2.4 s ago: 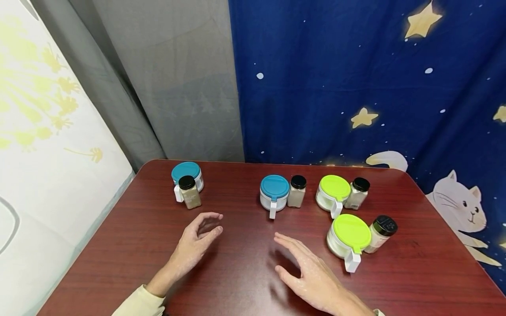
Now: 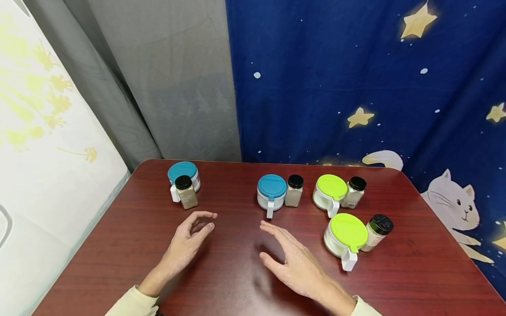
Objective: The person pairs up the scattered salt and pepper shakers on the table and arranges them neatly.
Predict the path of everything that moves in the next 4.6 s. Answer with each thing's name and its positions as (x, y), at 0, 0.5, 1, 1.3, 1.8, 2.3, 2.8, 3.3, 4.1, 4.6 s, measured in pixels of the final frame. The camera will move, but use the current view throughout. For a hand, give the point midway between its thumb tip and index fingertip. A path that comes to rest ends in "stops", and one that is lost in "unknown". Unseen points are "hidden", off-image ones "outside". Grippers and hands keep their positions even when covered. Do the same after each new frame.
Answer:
left hand: (209, 220) (205, 220) (201, 219) (195, 217) (182, 214) (168, 211) (166, 204) (165, 197) (167, 193) (171, 192)
right hand: (254, 240) (248, 235) (242, 229) (239, 227) (233, 227) (226, 228) (222, 226) (218, 222) stops

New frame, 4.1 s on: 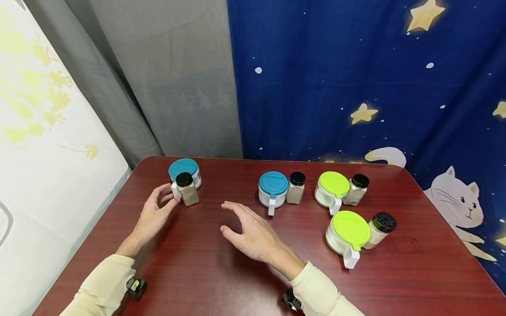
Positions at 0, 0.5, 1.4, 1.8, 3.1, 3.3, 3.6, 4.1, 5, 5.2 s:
left hand: (168, 190) (172, 190) (168, 182) (170, 184) (172, 185) (172, 184) (174, 183) (175, 182) (171, 170) (173, 172)
right hand: (216, 216) (216, 219) (205, 211) unknown

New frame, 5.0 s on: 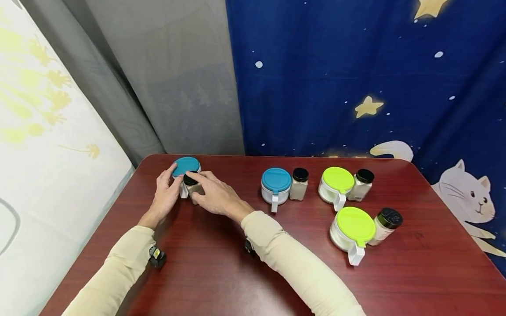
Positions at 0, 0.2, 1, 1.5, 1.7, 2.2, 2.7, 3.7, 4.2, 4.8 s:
glass seasoning jar with blue lid and white handle: (187, 171) (186, 171) (186, 177) (186, 185) (185, 184) (185, 191) (184, 192) (192, 203) stops
square glass pepper shaker with black cap: (195, 187) (195, 187) (206, 188) (209, 185) (209, 185) (212, 186) (214, 189) (217, 195) stops
left hand: (173, 168) (175, 170) (177, 176) (175, 180) (175, 183) (179, 191) (179, 193) (188, 205) (188, 206) (191, 208)
right hand: (185, 183) (186, 187) (196, 185) (201, 184) (202, 184) (205, 185) (206, 186) (209, 192) (209, 193) (212, 195)

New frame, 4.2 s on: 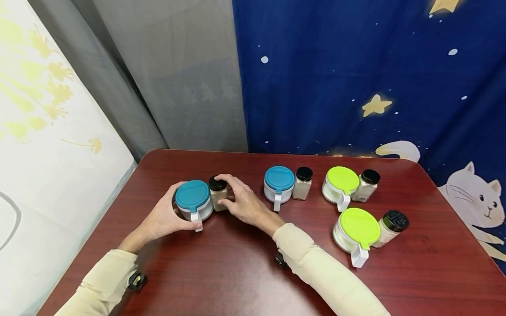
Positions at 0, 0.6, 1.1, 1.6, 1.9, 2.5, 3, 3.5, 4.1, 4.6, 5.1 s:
glass seasoning jar with blue lid and white handle: (194, 201) (195, 203) (197, 204) (198, 206) (199, 207) (200, 208) (201, 210) (200, 211) (204, 209) (206, 211) (208, 212)
square glass pepper shaker with black cap: (219, 193) (222, 196) (223, 198) (224, 199) (225, 200) (225, 201) (226, 202) (226, 202) (229, 202) (232, 203) (235, 206)
right hand: (211, 191) (213, 193) (215, 195) (216, 196) (216, 197) (218, 198) (218, 199) (217, 199) (221, 198) (223, 200) (226, 203)

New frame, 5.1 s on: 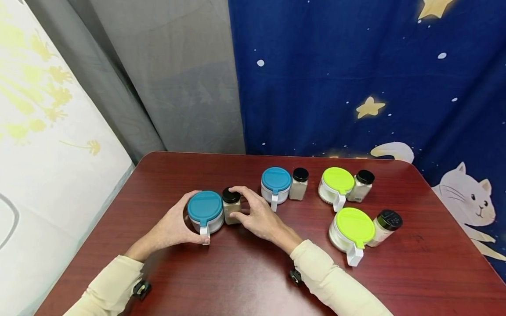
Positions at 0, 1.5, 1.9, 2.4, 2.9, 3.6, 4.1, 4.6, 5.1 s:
glass seasoning jar with blue lid and white handle: (206, 212) (214, 216) (214, 216) (215, 218) (216, 216) (216, 217) (219, 218) (221, 219) (226, 220)
square glass pepper shaker with black cap: (232, 206) (240, 210) (240, 210) (241, 212) (243, 210) (243, 211) (246, 212) (248, 213) (253, 214)
left hand: (201, 215) (210, 219) (210, 220) (210, 221) (212, 220) (212, 220) (216, 222) (217, 223) (222, 224)
right hand: (224, 204) (233, 207) (232, 208) (233, 209) (235, 208) (236, 208) (239, 210) (241, 210) (246, 212)

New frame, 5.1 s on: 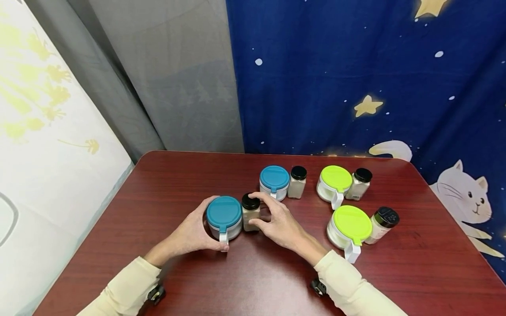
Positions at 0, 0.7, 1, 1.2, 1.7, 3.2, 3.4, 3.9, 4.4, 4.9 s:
glass seasoning jar with blue lid and white handle: (225, 218) (231, 218) (233, 219) (234, 220) (238, 221) (250, 224) (251, 224) (255, 229) (260, 229) (264, 232)
square glass pepper shaker with black cap: (251, 212) (258, 213) (260, 214) (262, 214) (266, 217) (278, 221) (279, 221) (284, 225) (289, 226) (293, 226)
left hand: (221, 222) (227, 222) (229, 223) (231, 224) (235, 226) (246, 228) (248, 228) (252, 232) (257, 233) (261, 235)
right hand: (244, 210) (250, 211) (253, 212) (254, 213) (259, 215) (272, 220) (273, 219) (277, 223) (283, 225) (286, 225)

